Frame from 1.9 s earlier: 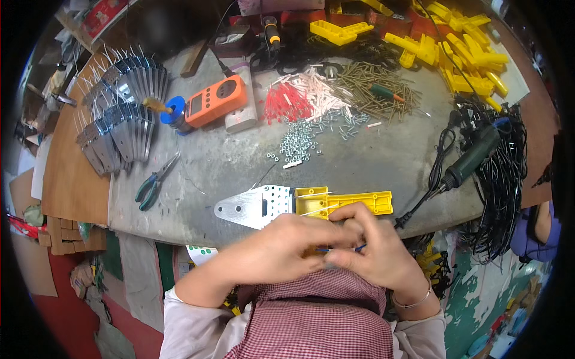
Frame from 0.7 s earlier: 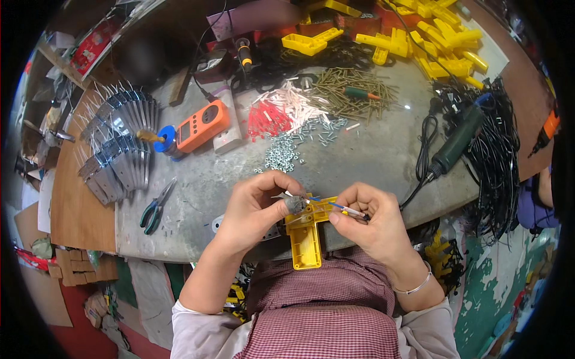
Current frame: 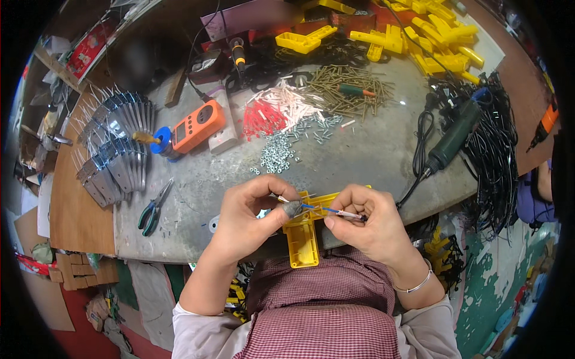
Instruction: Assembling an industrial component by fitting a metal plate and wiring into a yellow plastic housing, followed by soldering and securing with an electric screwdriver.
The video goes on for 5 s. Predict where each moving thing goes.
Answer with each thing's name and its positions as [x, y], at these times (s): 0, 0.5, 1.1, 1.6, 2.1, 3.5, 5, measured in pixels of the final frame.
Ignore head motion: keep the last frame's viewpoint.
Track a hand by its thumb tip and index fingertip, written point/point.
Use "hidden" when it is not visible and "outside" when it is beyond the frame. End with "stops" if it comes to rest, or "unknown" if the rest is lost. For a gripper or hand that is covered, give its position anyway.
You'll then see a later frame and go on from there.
black power cord with plug: [416, 181] [418, 188] [423, 186] [422, 189] [421, 178] [400, 144] [384, 172]
small white insulating sleeve: [282, 198] [280, 207] [325, 230] hidden hidden [386, 218] hidden
left hand: [290, 210]/[293, 197] [287, 215]/[286, 206] [298, 235]/[293, 233] [302, 257]/[293, 252] [144, 250]/[122, 249] [250, 143]/[245, 132] [266, 214]/[276, 199]
right hand: [328, 219]/[333, 215] [318, 226]/[324, 220] [338, 235]/[341, 222] [320, 257]/[322, 245] [349, 251]/[351, 242] [372, 226]/[372, 218] [311, 217]/[312, 208]

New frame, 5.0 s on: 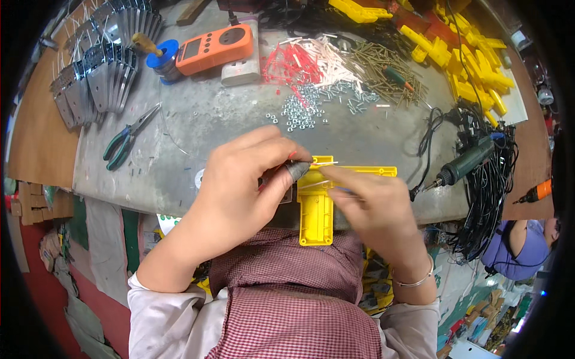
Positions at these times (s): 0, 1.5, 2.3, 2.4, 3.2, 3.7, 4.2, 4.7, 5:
yellow plastic housing half: [317, 193] [317, 193] [317, 193] [317, 193] [317, 193] [317, 193] [317, 193] [321, 209] [319, 210]
perforated metal heating plate: [200, 179] [200, 179] [200, 179] [200, 179] [200, 179] [200, 179] [200, 179] [214, 176] [218, 174]
black power cord with plug: [424, 166] [425, 156] [415, 153] [413, 150] [418, 157] [425, 163] [420, 148] stops
red indicator light with leads: [268, 175] [310, 198] [326, 201] [324, 195] [334, 207] [313, 205] [314, 196] [322, 200] [318, 200]
left hand: [281, 174]/[301, 158] [309, 191]/[320, 180] [305, 200]/[320, 191] [306, 201]/[321, 189] [306, 210]/[323, 201] [296, 204]/[315, 189] [298, 175]/[311, 159] [308, 176]/[313, 162] [309, 180]/[320, 168]
right hand: [330, 190]/[334, 180] [351, 182]/[345, 174] [336, 195]/[337, 191] [338, 195]/[340, 188] [337, 208]/[338, 204] [337, 220]/[347, 211] [342, 175]/[345, 161] [345, 175]/[342, 163] [343, 175]/[346, 173]

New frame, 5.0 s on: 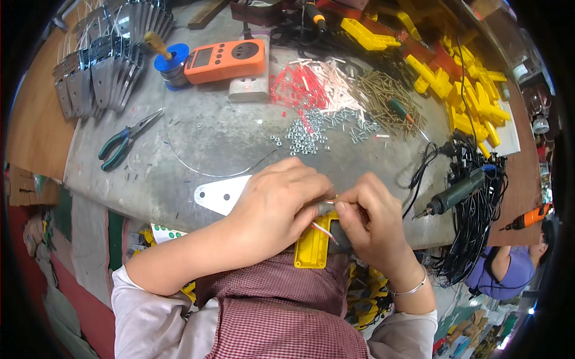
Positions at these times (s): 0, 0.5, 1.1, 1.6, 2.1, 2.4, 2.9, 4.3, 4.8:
yellow plastic housing half: [316, 235] [311, 240] [311, 240] [311, 240] [311, 240] [311, 240] [310, 245] [315, 228] [321, 216]
perforated metal heating plate: [222, 193] [218, 195] [218, 195] [218, 195] [218, 195] [218, 195] [221, 196] [223, 178] [286, 232]
black power cord with plug: [416, 184] [412, 193] [412, 183] [406, 179] [407, 179] [407, 178] [409, 178] [415, 181] [400, 218]
red indicator light with leads: [316, 225] hidden hidden hidden hidden hidden hidden [301, 225] [288, 240]
left hand: [309, 206]/[321, 195] [307, 208]/[319, 197] [309, 211]/[321, 199] [308, 213]/[322, 203] [307, 214]/[323, 206] [309, 213]/[322, 207] [309, 216]/[318, 209] [290, 206]/[312, 192] [247, 161]/[247, 145]
right hand: [342, 204]/[345, 202] [359, 245]/[368, 236] [335, 209]/[338, 207] [337, 212]/[340, 212] [337, 211]/[342, 212] [335, 210]/[341, 211] [339, 215]/[342, 204] [348, 215]/[346, 209] [369, 129]/[365, 128]

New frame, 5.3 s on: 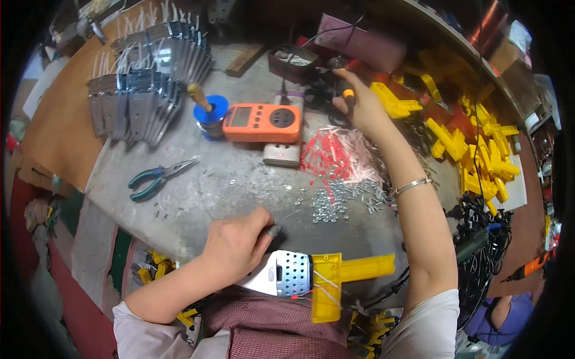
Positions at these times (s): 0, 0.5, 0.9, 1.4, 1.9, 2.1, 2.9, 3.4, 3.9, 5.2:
perforated metal heating plate: [279, 274] [279, 274] [279, 274] [279, 274] [279, 274] [279, 274] [279, 274] [279, 274] [279, 274] [237, 273]
black and yellow soldering iron: [348, 93] [452, 222] [433, 261] [427, 263] [428, 262] [428, 263] [440, 280] [435, 278] [440, 279] [344, 77]
solder wire on blue spool: [212, 117] [209, 130] [209, 138] [208, 134] [208, 132] [208, 133] [211, 146] [210, 145] [210, 139] [205, 128]
left hand: [262, 233]/[263, 222] [278, 261]/[303, 251] [301, 268]/[324, 265] [301, 266]/[325, 263] [307, 267]/[328, 263] [306, 267]/[328, 263] [297, 287]/[325, 283] [309, 285]/[329, 282] [279, 265]/[299, 264] [311, 291]/[330, 280]
right hand: [338, 100]/[337, 74] [469, 200]/[473, 181] [460, 234]/[447, 231] [448, 240]/[440, 232] [449, 241]/[444, 230] [449, 243]/[445, 230] [466, 259]/[458, 249] [460, 257]/[451, 248] [463, 261]/[455, 251] [360, 109]/[359, 89]

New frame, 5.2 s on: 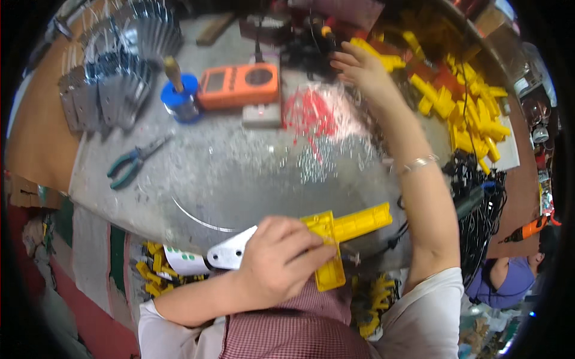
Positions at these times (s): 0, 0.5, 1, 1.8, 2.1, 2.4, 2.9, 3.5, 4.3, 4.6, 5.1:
yellow plastic housing half: [332, 235] [336, 240] [332, 244] [332, 244] [332, 244] [329, 259] [338, 248] [328, 245] [345, 216] [345, 216] [319, 243]
perforated metal heating plate: [232, 251] [228, 256] [230, 254] [230, 254] [230, 254] [265, 263] [242, 230] [239, 226] [281, 190] [281, 190] [254, 234]
black power cord with plug: [397, 237] [416, 222] [412, 222] [413, 219] [412, 219] [412, 217] [418, 200] stops
small white insulating sleeve: hidden [347, 259] [340, 252] [334, 265] [334, 265] [329, 270] [334, 279] [327, 267] hidden hidden [320, 252]
red indicator light with leads: [309, 262] [309, 262] [309, 262] [309, 262] [309, 262] [309, 262] [315, 252] [322, 242] hidden hidden [320, 240]
left hand: [312, 263]/[332, 249] [305, 261]/[329, 250] [312, 244]/[325, 228] [312, 247]/[320, 238] [312, 252]/[320, 242] [307, 245]/[318, 239] [314, 264]/[315, 255] [307, 253]/[309, 249] [350, 255]/[371, 232] [387, 284]/[411, 257] [319, 295]/[340, 260]
right hand: [347, 69]/[345, 49] [347, 267]/[352, 258] [346, 257]/[351, 256] [344, 246]/[346, 249] [342, 251]/[348, 247] [338, 270]/[342, 258] [371, 238]/[369, 229] [466, 200]/[439, 204] [384, 248]/[361, 254] [385, 198]/[365, 187] [382, 219]/[378, 208]

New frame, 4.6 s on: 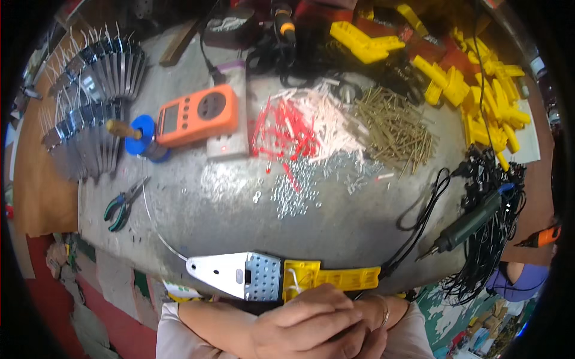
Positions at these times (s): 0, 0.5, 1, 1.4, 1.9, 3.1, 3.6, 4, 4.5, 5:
yellow plastic housing half: [310, 278] [308, 269] [310, 264] [308, 260] [318, 267] [305, 268] [312, 261] [313, 257] [315, 259] [320, 258]
perforated metal heating plate: [238, 275] [238, 266] [238, 262] [238, 261] [239, 266] [236, 268] [237, 259] [239, 259] [237, 260] [241, 260]
black power cord with plug: [418, 229] [418, 229] [412, 244] [421, 244] [420, 246] [441, 250] [404, 274] [404, 271] [422, 248] [385, 269]
yellow plastic cover half: hidden hidden hidden hidden hidden [468, 85] [423, 219] [442, 226] [420, 320] [442, 261]
left hand: [357, 335]/[381, 320] [306, 320]/[322, 293] [303, 314]/[307, 293] [306, 307]/[306, 293] [301, 301]/[325, 288] [298, 305]/[326, 277] [301, 298]/[328, 274] [301, 296]/[324, 270] [305, 296]/[330, 272] [307, 297]/[329, 272]
right hand: [328, 287]/[309, 266] [365, 260]/[357, 251] [332, 281]/[320, 272] [344, 283]/[323, 274] [393, 288]/[399, 273] [455, 94]/[449, 76] [432, 211]/[435, 195] [447, 218]/[454, 191] [387, 303]/[405, 277] [404, 266]/[413, 248]

